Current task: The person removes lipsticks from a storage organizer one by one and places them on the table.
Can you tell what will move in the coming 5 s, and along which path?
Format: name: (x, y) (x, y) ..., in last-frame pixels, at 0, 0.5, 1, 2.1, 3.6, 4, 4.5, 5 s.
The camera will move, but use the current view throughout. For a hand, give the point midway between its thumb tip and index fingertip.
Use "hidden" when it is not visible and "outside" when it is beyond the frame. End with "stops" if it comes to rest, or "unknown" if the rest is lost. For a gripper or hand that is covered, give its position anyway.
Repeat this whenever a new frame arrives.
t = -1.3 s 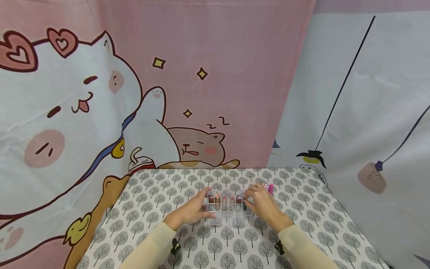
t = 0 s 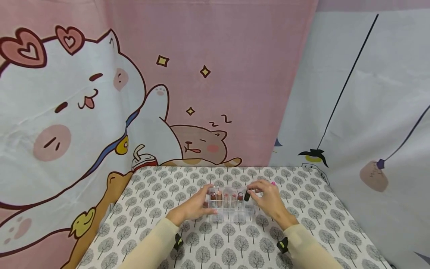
black lipstick: (247, 196) (247, 193) (247, 192) (262, 184) (282, 183) (282, 186) (280, 189) (279, 190)
right hand: (253, 190) (253, 187) (253, 185) (271, 177) (291, 175) (290, 180) (288, 183) (285, 184)

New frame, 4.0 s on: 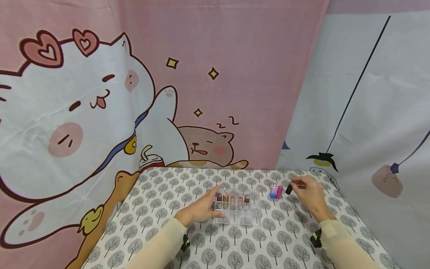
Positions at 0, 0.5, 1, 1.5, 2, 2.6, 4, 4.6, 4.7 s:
right hand: (297, 183) (295, 186) (293, 187) (293, 187) (294, 187) (289, 187) (267, 194) (257, 197) (256, 197)

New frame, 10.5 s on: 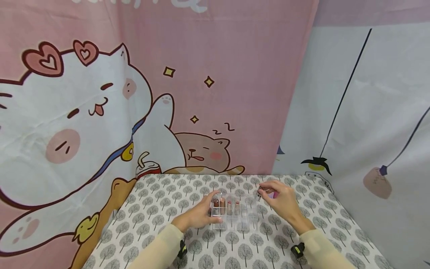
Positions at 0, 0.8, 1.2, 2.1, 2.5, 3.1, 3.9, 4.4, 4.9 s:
dark red lipstick in a clear case: (259, 193) (271, 189) (278, 187) (291, 192) stops
right hand: (265, 189) (278, 186) (285, 184) (298, 187) (298, 188) (297, 191) (296, 191) (297, 190) (293, 187)

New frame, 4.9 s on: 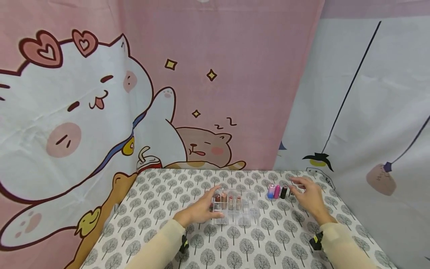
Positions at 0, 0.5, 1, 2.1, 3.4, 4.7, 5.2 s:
right hand: (295, 183) (288, 181) (279, 178) (253, 191) (243, 198) stops

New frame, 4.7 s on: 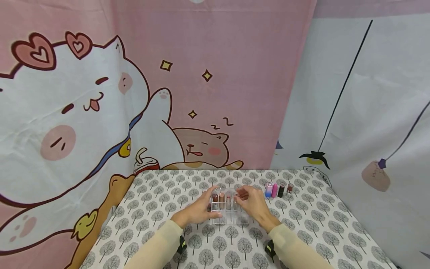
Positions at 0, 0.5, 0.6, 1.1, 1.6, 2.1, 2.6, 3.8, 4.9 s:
light pink lipstick in a clear case: (236, 199) (237, 198) (237, 198) (237, 196) (239, 194) (247, 191) (254, 190) (271, 194) (271, 198)
right hand: (241, 195) (241, 195) (241, 195) (243, 192) (247, 189) (255, 186) (265, 185) (279, 191) (277, 194)

